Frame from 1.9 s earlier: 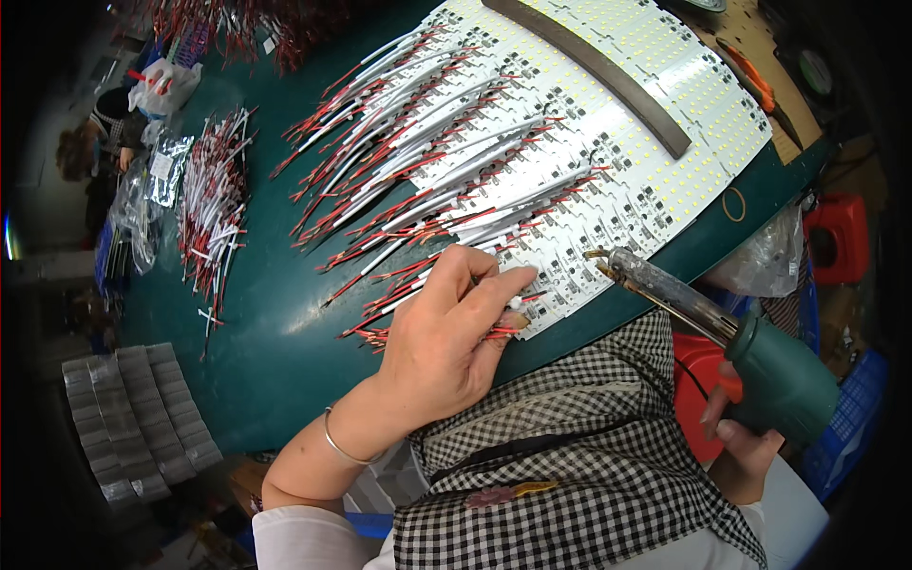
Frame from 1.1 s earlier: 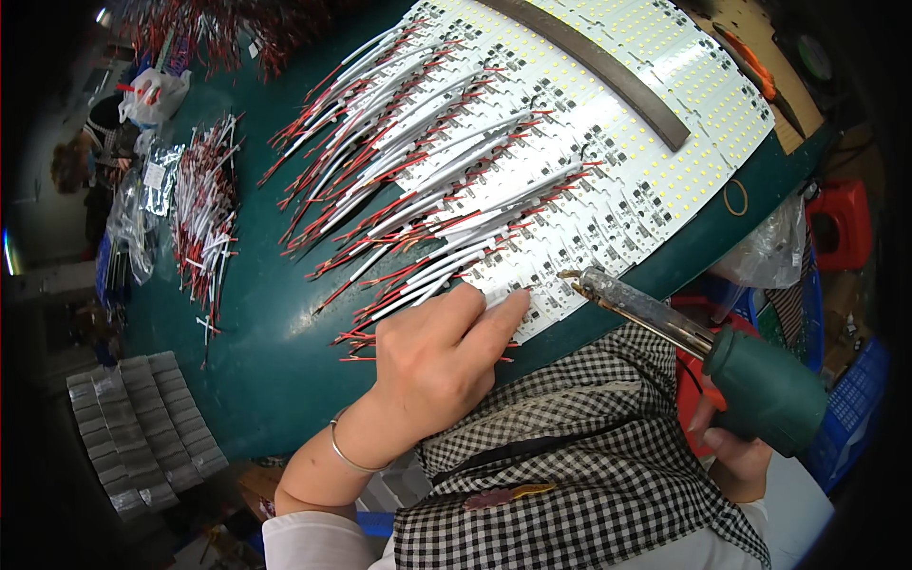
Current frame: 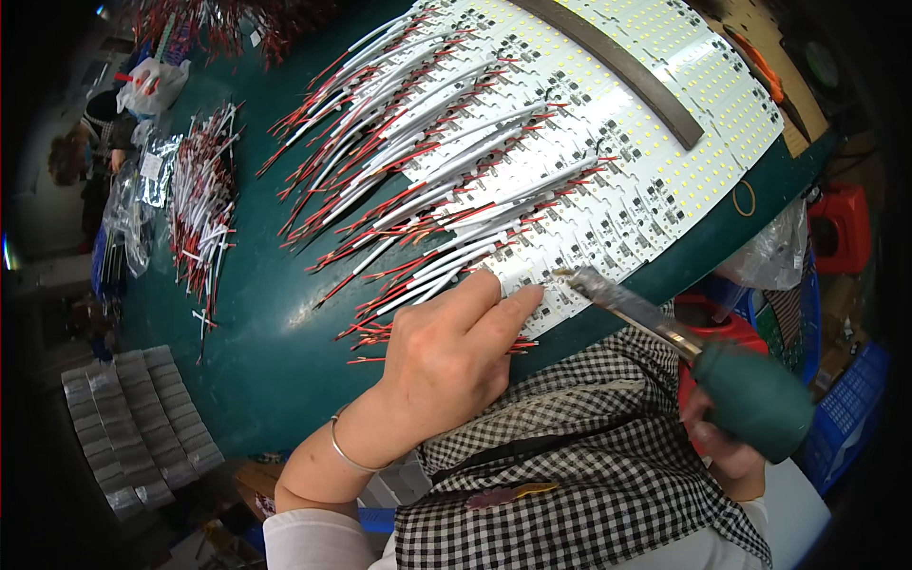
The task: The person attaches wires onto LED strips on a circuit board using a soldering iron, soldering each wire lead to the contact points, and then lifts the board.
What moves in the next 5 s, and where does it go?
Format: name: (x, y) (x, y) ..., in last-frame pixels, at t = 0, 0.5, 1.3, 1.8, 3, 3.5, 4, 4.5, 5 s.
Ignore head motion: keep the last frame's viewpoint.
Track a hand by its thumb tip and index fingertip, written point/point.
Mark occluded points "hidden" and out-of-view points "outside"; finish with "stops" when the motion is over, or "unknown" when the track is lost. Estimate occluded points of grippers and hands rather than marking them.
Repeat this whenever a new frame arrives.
green soldering gun: (715, 365) (738, 365) (706, 379) (692, 396) (755, 345) (743, 344) (719, 353) (696, 360) (735, 354)
bunch of white and red wires: (447, 346) (445, 346) (449, 353) (449, 353) (458, 341) (465, 344) stops
left hand: (480, 337)/(537, 290) (472, 326)/(531, 286) (501, 335)/(538, 303) (491, 336)/(542, 304) (513, 305)/(522, 297) (497, 309)/(541, 281) (492, 316)/(547, 280) (490, 319)/(546, 281) (503, 311)/(545, 281)
right hand: (683, 431)/(701, 374) (705, 442)/(721, 367) (698, 414)/(687, 400) (687, 432)/(696, 407) (726, 426)/(754, 346) (712, 431)/(740, 350) (689, 432)/(709, 368) (690, 420)/(693, 373) (706, 432)/(728, 354)

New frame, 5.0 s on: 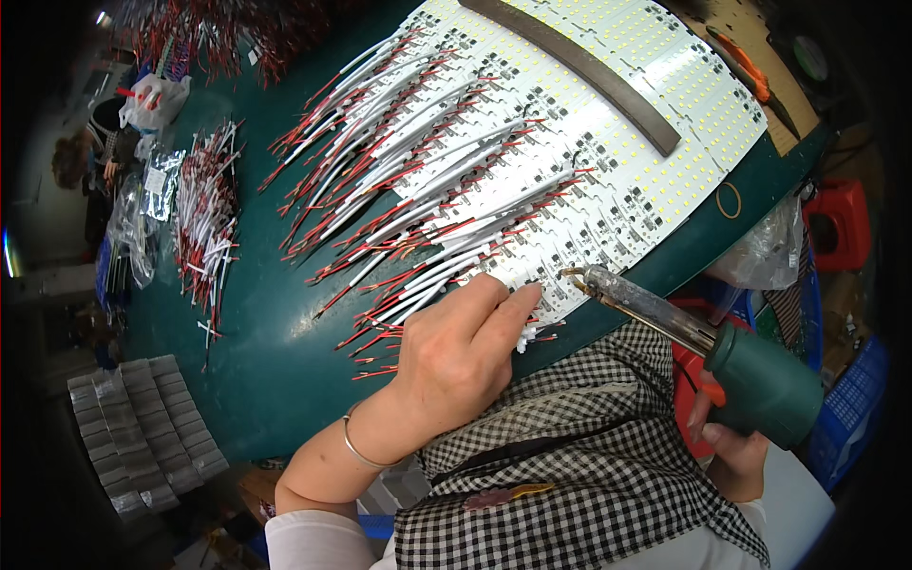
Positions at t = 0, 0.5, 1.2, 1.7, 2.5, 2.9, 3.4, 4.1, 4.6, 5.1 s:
green soldering gun: (727, 355) (706, 374) (741, 368) (759, 354) (736, 345) (729, 348) (700, 350) (736, 362) (699, 375) (761, 354)
left hand: (493, 318)/(531, 289) (492, 326)/(539, 300) (494, 333)/(538, 300) (492, 307)/(508, 272) (515, 307)/(539, 276) (514, 310)/(541, 279) (501, 305)/(540, 280) (505, 303)/(538, 279) (519, 319)/(548, 287) (511, 323)/(556, 288)
right hand: (699, 433)/(720, 355) (682, 436)/(690, 397) (702, 444)/(722, 378) (721, 439)/(743, 360) (706, 429)/(728, 357) (701, 432)/(720, 358) (686, 412)/(690, 378) (702, 442)/(723, 365) (686, 420)/(691, 407) (723, 428)/(749, 355)

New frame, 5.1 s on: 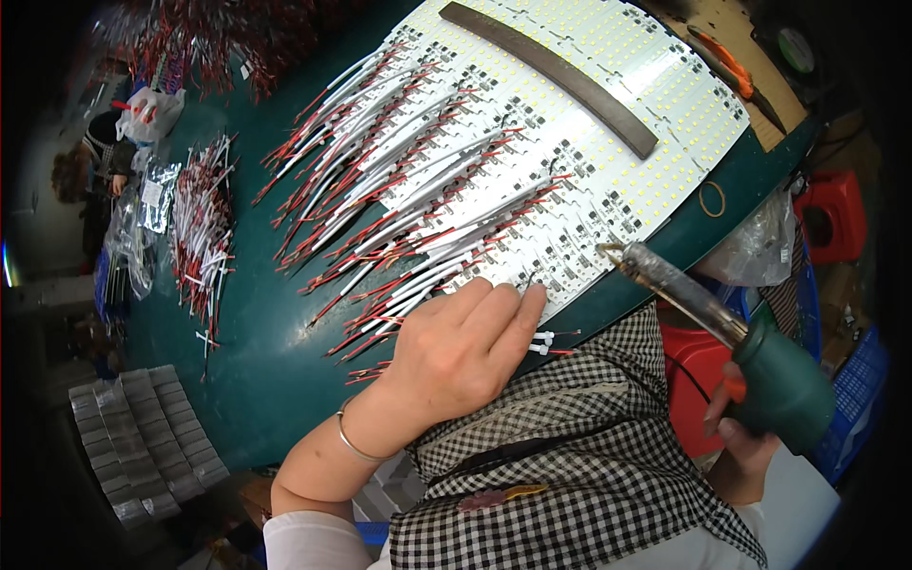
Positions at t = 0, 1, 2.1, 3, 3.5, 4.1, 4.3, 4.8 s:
green soldering gun: (752, 351) (729, 343) (735, 333) (697, 370) (785, 350) (746, 343) (738, 339) (729, 338)
bunch of white and red wires: (463, 355) (462, 346) (461, 348) (462, 351) (461, 348) (458, 323) (459, 322) (468, 320)
left hand: (497, 328)/(539, 292) (502, 300)/(534, 269) (485, 310)/(538, 268) (495, 313)/(543, 280) (504, 318)/(546, 283) (496, 292)/(537, 256) (501, 297)/(542, 259) (512, 291)/(547, 258)
right hand: (716, 426)/(740, 352) (699, 427)/(718, 354) (707, 413)/(720, 340) (686, 417)/(692, 377) (746, 423)/(765, 349) (715, 423)/(732, 350) (708, 425)/(728, 349) (700, 425)/(715, 353)

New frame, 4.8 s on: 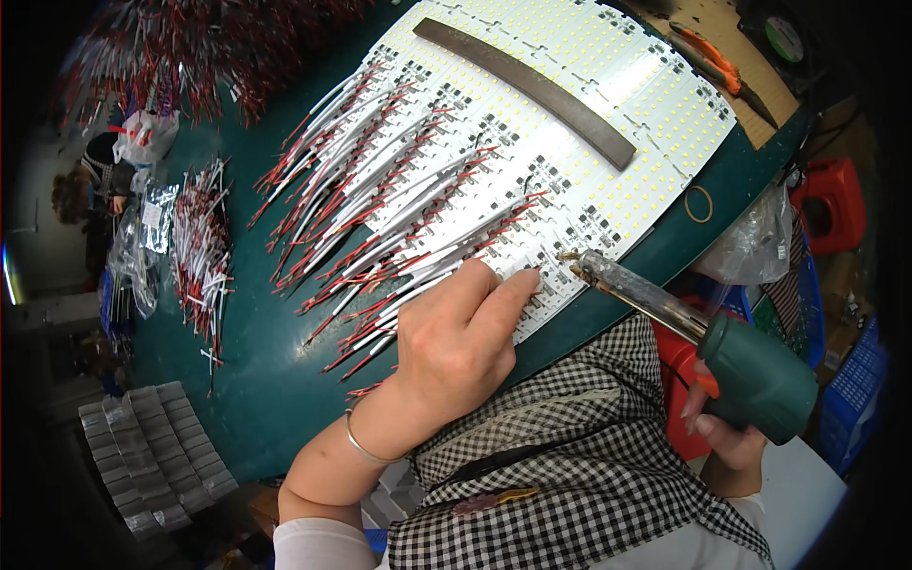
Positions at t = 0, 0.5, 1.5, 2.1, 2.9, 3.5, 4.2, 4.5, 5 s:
green soldering gun: (720, 343) (710, 343) (733, 333) (720, 363) (724, 365) (768, 338) (740, 271) (741, 271) (732, 260)
bunch of white and red wires: (453, 336) (452, 336) (452, 338) (457, 341) (460, 345) (436, 346) hidden hidden hidden
bunch of white and red wires: hidden hidden hidden hidden hidden hidden (206, 287) (185, 298) (202, 339)
left hand: (496, 306)/(528, 274) (492, 294)/(528, 270) (497, 298)/(534, 275) (501, 304)/(540, 284) (501, 314)/(543, 286) (449, 335)/(475, 313) (233, 293)/(217, 273) (189, 289)/(185, 287) (180, 322)/(182, 312)
right hand: (691, 431)/(706, 359) (681, 425)/(696, 363) (704, 418)/(720, 341) (698, 432)/(717, 367) (691, 428)/(702, 394) (726, 411)/(761, 344) (726, 362)/(739, 287) (723, 364)/(738, 287) (721, 355)/(733, 279)

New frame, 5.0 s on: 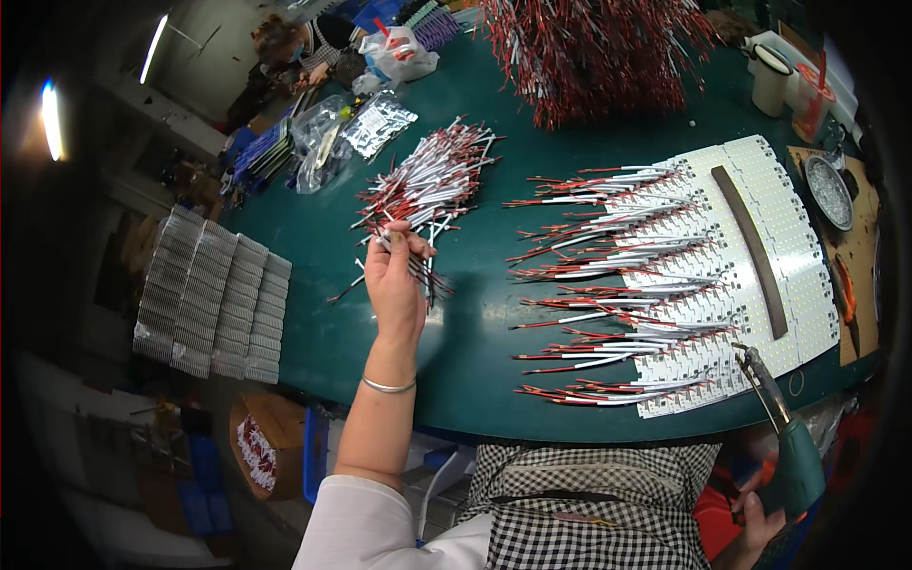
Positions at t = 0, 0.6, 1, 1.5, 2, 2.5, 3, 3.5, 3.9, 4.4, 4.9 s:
green soldering gun: (791, 433) (790, 434) (783, 442) (783, 467) (767, 490) (763, 490) (764, 484) (760, 478) (772, 489) (758, 482) (775, 492)
bunch of white and red wires: (406, 255) (413, 282) (419, 278) (639, 360) (674, 398) stops
left hand: (397, 227)/(404, 221) (412, 286)/(423, 272) (432, 295)/(435, 282) (629, 343)/(673, 329) (677, 389)/(713, 371) stops
right hand: (752, 496)/(784, 448) (751, 496)/(781, 450) (740, 504)/(776, 457) (742, 518)/(775, 474) (733, 525)/(754, 496) (728, 522)/(751, 501) (731, 516)/(740, 505) (737, 505)/(742, 490) (733, 524)/(748, 498) (723, 522)/(750, 487) (734, 532)/(757, 494)

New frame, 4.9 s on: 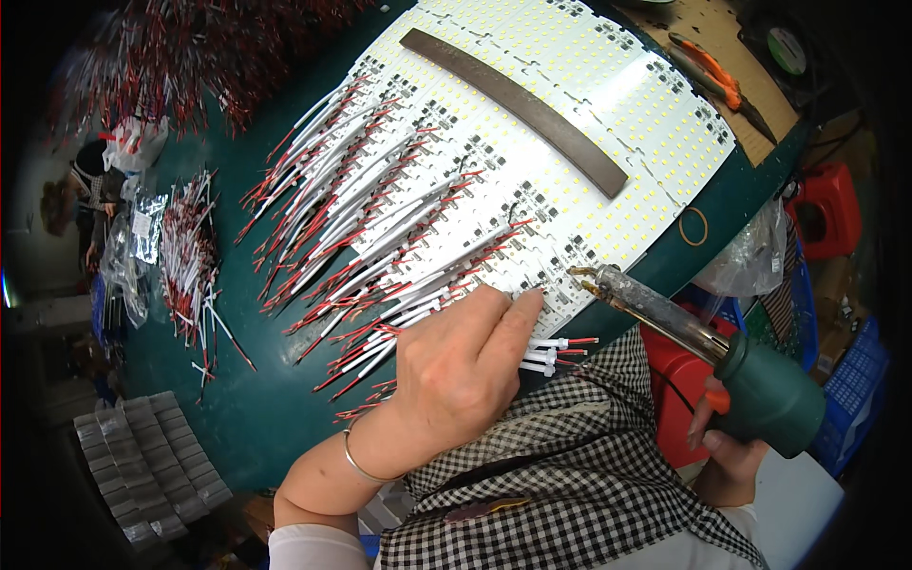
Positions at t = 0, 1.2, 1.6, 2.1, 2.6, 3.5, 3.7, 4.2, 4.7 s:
green soldering gun: (738, 365) (754, 374) (789, 373) (746, 371) (736, 364) (718, 363) (718, 361) (704, 363) (728, 355)
bunch of white and red wires: (496, 351) (498, 357) (457, 358) (480, 345) (484, 352) stops
left hand: (496, 332)/(531, 291) (496, 352)/(540, 306) (478, 328)/(494, 288) (491, 320)/(545, 268) (503, 322)/(541, 284) (500, 331)/(543, 283) stops
right hand: (701, 440)/(714, 372) (707, 445)/(723, 382) (740, 440)/(755, 369) (710, 449)/(726, 378) (704, 441)/(716, 374) (696, 432)/(700, 376) (695, 430)/(700, 377) (711, 408)/(696, 373) (700, 431)/(715, 363)

